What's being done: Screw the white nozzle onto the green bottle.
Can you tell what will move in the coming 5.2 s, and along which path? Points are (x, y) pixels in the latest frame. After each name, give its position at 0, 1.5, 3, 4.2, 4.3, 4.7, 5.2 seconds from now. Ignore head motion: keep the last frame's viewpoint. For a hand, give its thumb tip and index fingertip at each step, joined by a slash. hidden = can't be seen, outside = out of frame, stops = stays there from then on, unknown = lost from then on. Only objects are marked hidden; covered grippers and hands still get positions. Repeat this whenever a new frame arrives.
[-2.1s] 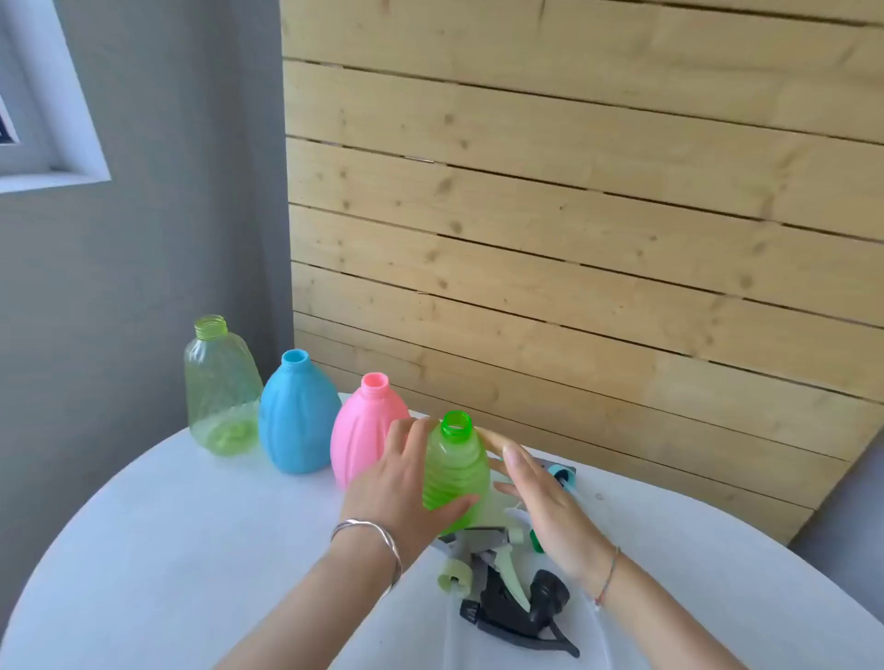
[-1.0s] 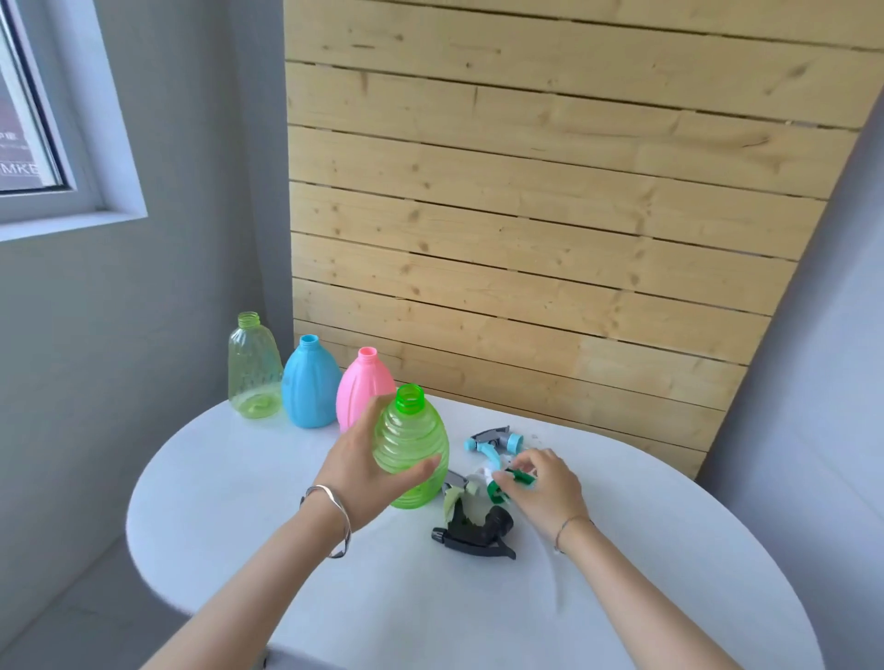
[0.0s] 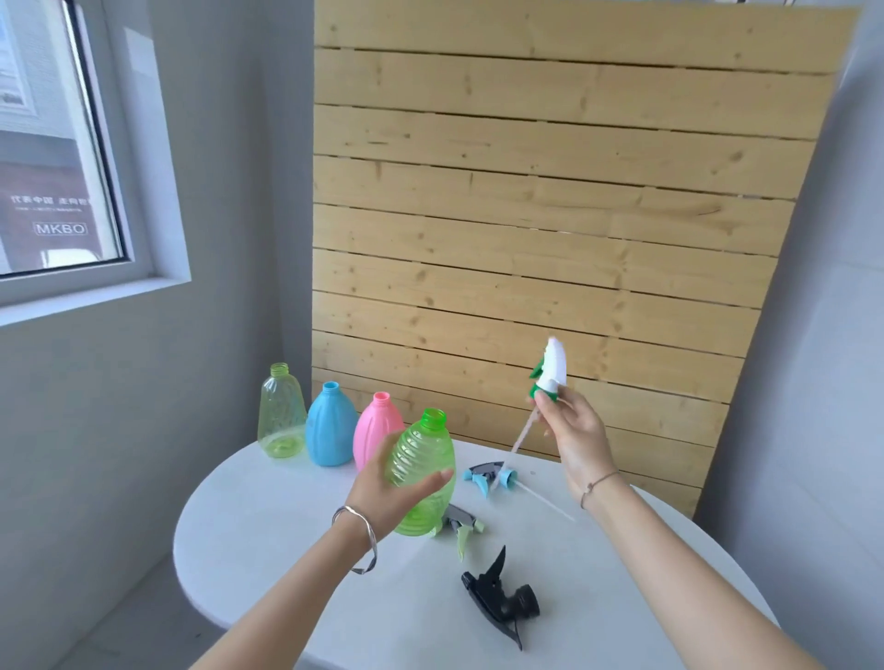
ribbed green bottle: (421, 474) (418, 410) (406, 400) (415, 399) (420, 405) (417, 404) (413, 382)
white spray nozzle with green trigger: (551, 369) (498, 345) (485, 332) (499, 330) (496, 329) (489, 321) (501, 326)
left hand: (450, 472)/(414, 429) (374, 384)/(394, 390) (359, 371)/(410, 398) (408, 404)/(410, 396) (391, 380)/(410, 392) (403, 407)/(403, 390) (386, 376)/(399, 377)
right hand: (536, 396)/(537, 386) (464, 367)/(450, 359) (456, 354)/(447, 354) (473, 358)/(462, 360) (468, 362)/(459, 364) (465, 353)/(458, 359) (470, 351)/(463, 355)

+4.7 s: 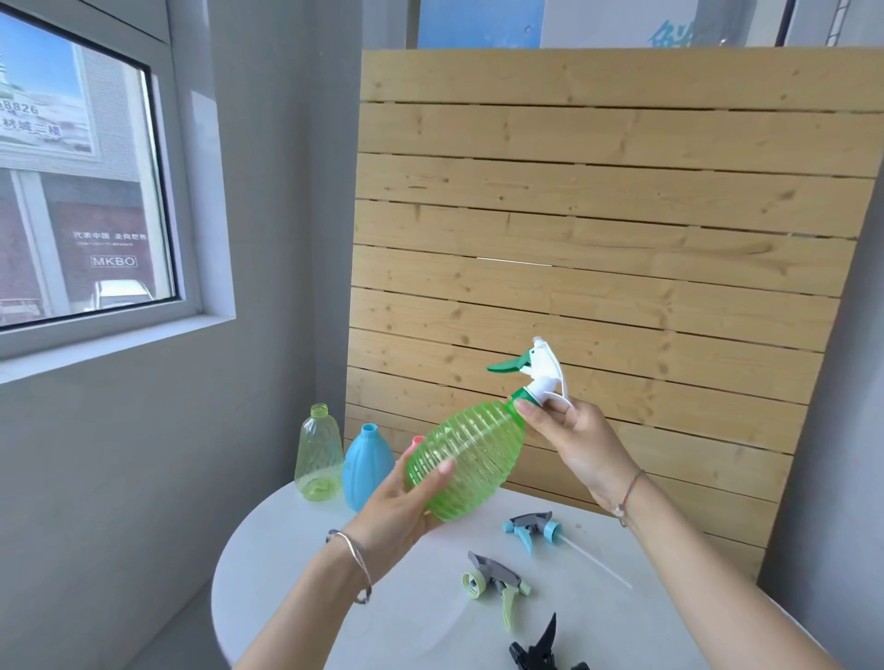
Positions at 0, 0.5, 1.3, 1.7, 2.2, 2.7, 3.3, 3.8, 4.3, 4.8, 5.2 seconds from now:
ribbed green bottle: (466, 457) (461, 434) (450, 456) (452, 496) (398, 573) (384, 585) stops
white spray nozzle with green trigger: (540, 372) (554, 376) (522, 359) (479, 394) (403, 492) (383, 501) (380, 502) (378, 507) stops
left hand: (453, 463)/(449, 440) (436, 429)/(445, 426) (413, 421)/(452, 474) (475, 555)/(449, 464) (414, 626)/(392, 546) (408, 482)/(408, 464) (407, 484)/(391, 488) (405, 484)/(388, 488) (404, 485)/(390, 488) (398, 486)/(385, 488) (396, 488)/(384, 490)
right hand: (516, 405)/(509, 411) (521, 403)/(513, 407) (503, 407)/(483, 402) (459, 432)/(452, 439) (399, 527)/(399, 524) (382, 534)/(374, 514) (379, 528)/(375, 518) (374, 535)/(377, 515) (373, 538)/(379, 523) (380, 534)/(368, 519) (373, 538)/(376, 521)

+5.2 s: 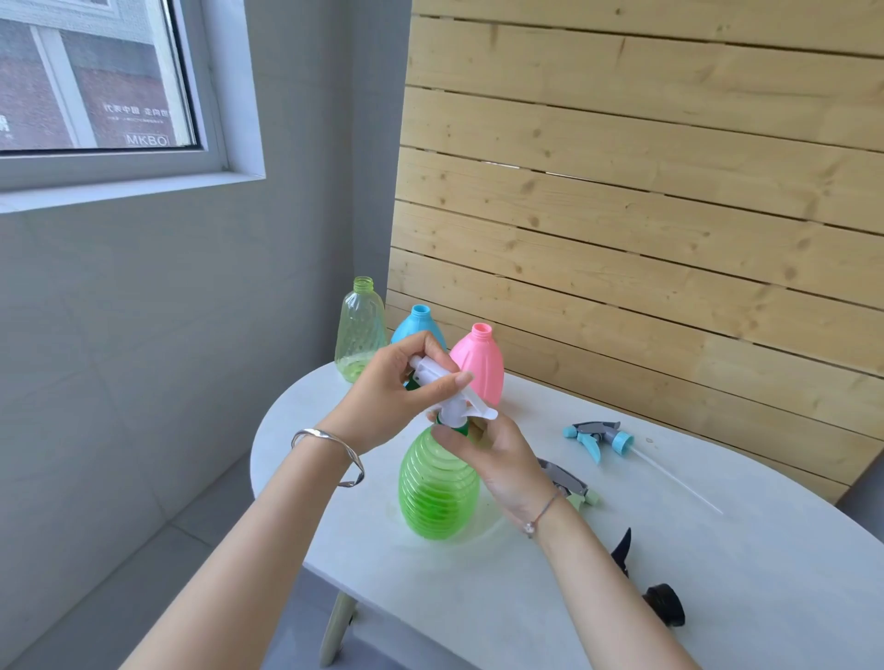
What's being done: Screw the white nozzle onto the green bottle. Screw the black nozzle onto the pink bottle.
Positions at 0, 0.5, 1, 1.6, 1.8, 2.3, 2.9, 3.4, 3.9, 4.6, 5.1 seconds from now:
ribbed green bottle: (439, 482) (448, 453) (480, 427) (493, 381) (492, 383) (541, 391) (535, 400) (546, 394) stops
white spray nozzle with green trigger: (452, 395) (499, 346) (539, 335) (585, 302) (587, 315) (571, 322) (558, 332) stops
pink bottle: (477, 366) (477, 366) (477, 366) (477, 366) (477, 366) (477, 366) (477, 366) (477, 366) (455, 369) (515, 461) (547, 480)
black spray nozzle: (639, 587) (639, 587) (639, 587) (639, 587) (639, 587) (639, 587) (639, 587) (639, 587) (639, 587) (639, 587) (662, 547)
left hand: (468, 373)/(451, 375) (441, 391)/(429, 358) (507, 455)/(489, 397) (477, 366)/(491, 366) (484, 375)/(476, 364) (406, 371)/(411, 371) (421, 380)/(428, 383) (420, 378)/(426, 380) (438, 378)/(412, 356) (514, 517)/(489, 417) (537, 527)/(513, 425)
right hand: (432, 428)/(432, 410) (479, 388)/(466, 373) (493, 351)/(510, 352) (558, 324)/(541, 312) (556, 336)/(542, 330) (547, 355)/(553, 340) (535, 364)/(543, 346) (497, 330)/(504, 280) (462, 341)/(464, 326) (600, 584)/(614, 533) (628, 550)/(642, 557)

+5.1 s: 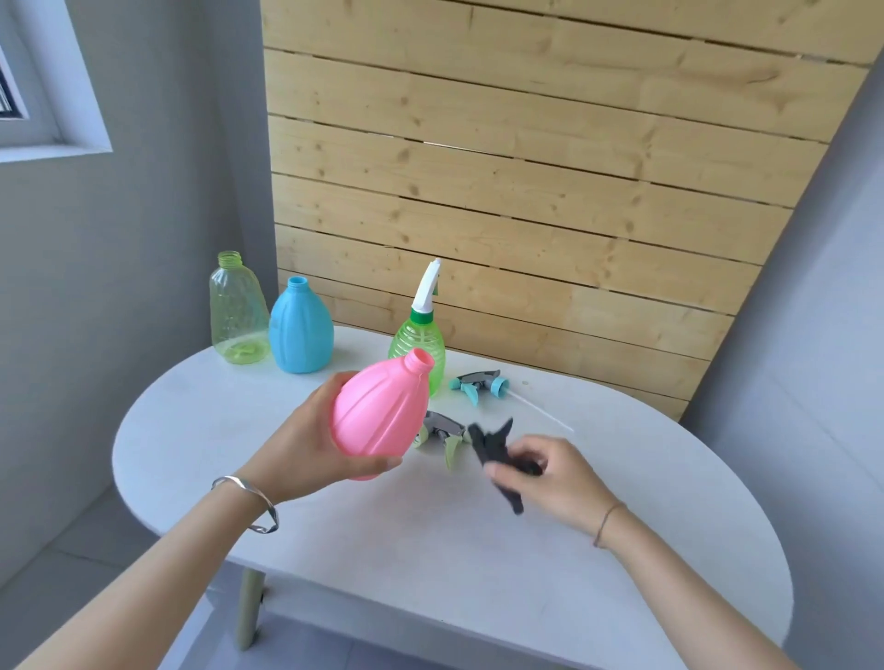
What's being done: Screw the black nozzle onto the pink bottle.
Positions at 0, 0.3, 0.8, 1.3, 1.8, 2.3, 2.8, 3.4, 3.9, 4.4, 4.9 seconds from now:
pink bottle: (381, 410) (394, 415) (383, 412) (394, 412) (379, 381) (372, 387) (379, 386) (396, 354) (371, 372) (280, 327) (286, 309)
black spray nozzle: (500, 457) (596, 311) (586, 300) (486, 349) (489, 324) (488, 333) (494, 337) (511, 335) (488, 323) (418, 268) (370, 236)
left hand: (398, 461)/(376, 376) (404, 467)/(385, 383) (396, 462)/(375, 382) (406, 472)/(399, 382) (349, 351)/(379, 365) (344, 355)/(372, 360) (350, 365)/(383, 360) (361, 379)/(348, 328) (348, 359)/(359, 344) (256, 322)/(268, 296) (203, 310)/(236, 332)
right hand: (486, 470)/(499, 474) (618, 308)/(571, 303) (609, 295)/(561, 289) (451, 368)/(441, 361) (452, 368)/(451, 343) (452, 367)/(448, 349) (458, 364)/(451, 350) (473, 351)/(466, 339) (449, 349)/(447, 337) (373, 294)/(379, 288) (351, 222)/(356, 218)

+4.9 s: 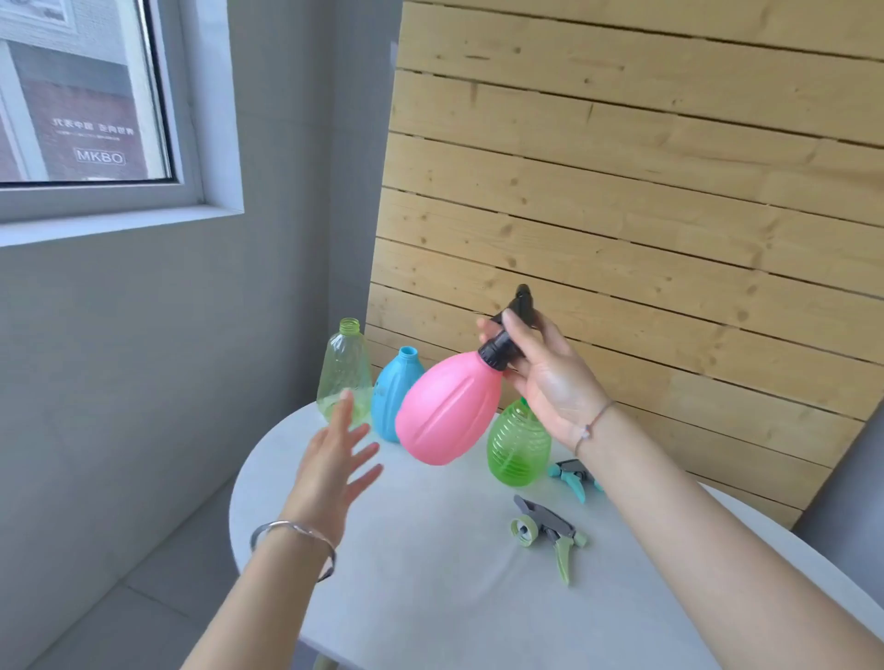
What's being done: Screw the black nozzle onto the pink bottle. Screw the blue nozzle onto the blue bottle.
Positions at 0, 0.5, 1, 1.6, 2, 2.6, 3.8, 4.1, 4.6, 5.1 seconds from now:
black spray nozzle: (512, 327) (477, 357) (476, 353) stops
blue bottle: (396, 392) (396, 392) (396, 392) (396, 392) (385, 409) (462, 468) (508, 485) (501, 487) (514, 502) (512, 482)
blue and grey spray nozzle: (572, 475) (572, 475) (572, 475) (572, 475) (572, 475) (572, 475) (659, 434) (754, 381) (671, 385) (636, 420)
left hand: (348, 389)/(363, 406) (338, 396)/(357, 406) (345, 409)/(359, 408) (320, 401)/(336, 402) (320, 396)/(326, 399) (486, 521)/(454, 444) (541, 522)/(504, 460) (533, 523)/(496, 462) (543, 545)/(510, 468) (499, 443)/(511, 452)
right hand: (501, 316)/(498, 308) (459, 345)/(476, 340) (459, 337)/(485, 343) (384, 342)/(404, 318) (375, 370)/(378, 358) (514, 405)/(517, 403) (654, 453)/(640, 445) (714, 408)/(719, 402) (642, 417)/(641, 401) (593, 459)/(593, 423)

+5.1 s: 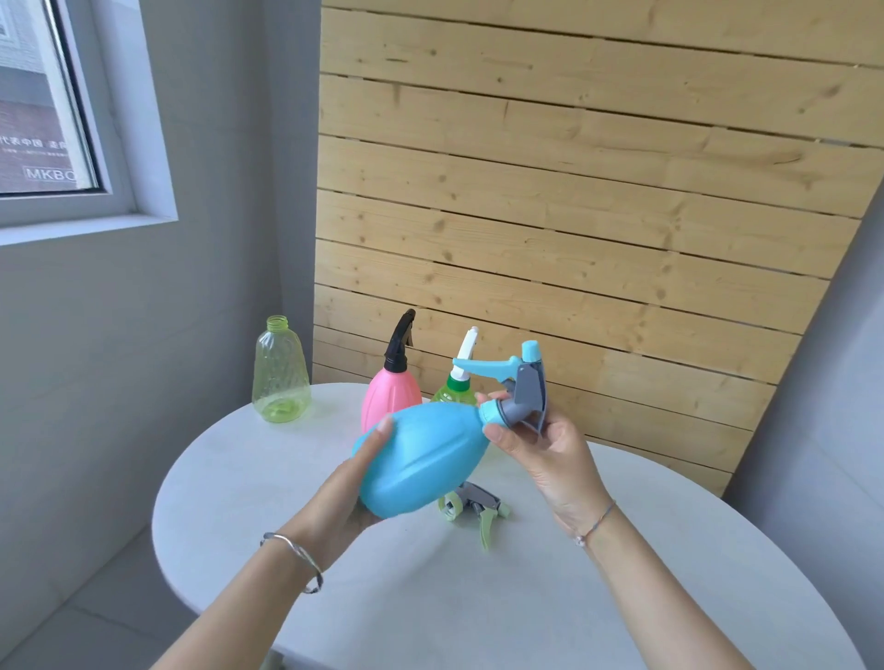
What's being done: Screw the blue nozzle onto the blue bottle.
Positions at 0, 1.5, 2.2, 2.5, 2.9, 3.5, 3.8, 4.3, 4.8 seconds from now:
blue bottle: (421, 457) (414, 445) (293, 388) (261, 384) (296, 375) (318, 393) stops
blue and grey spray nozzle: (518, 387) (523, 388) (385, 301) (327, 291) (335, 303) (338, 325) stops
left hand: (393, 418)/(419, 429) (388, 421)/(395, 409) (252, 361)/(301, 369) (220, 363)/(278, 382) (238, 420)/(213, 410) (249, 430)/(221, 411) (247, 430)/(219, 410) (234, 425)/(209, 409) (203, 409)/(183, 396)
right hand: (487, 428)/(490, 396) (485, 418)/(486, 402) (360, 321)/(355, 324) (323, 288)/(299, 298) (314, 296)/(314, 315) (316, 320)/(319, 340) (319, 318)/(322, 337) (314, 319)/(348, 324) (244, 324)/(265, 311)

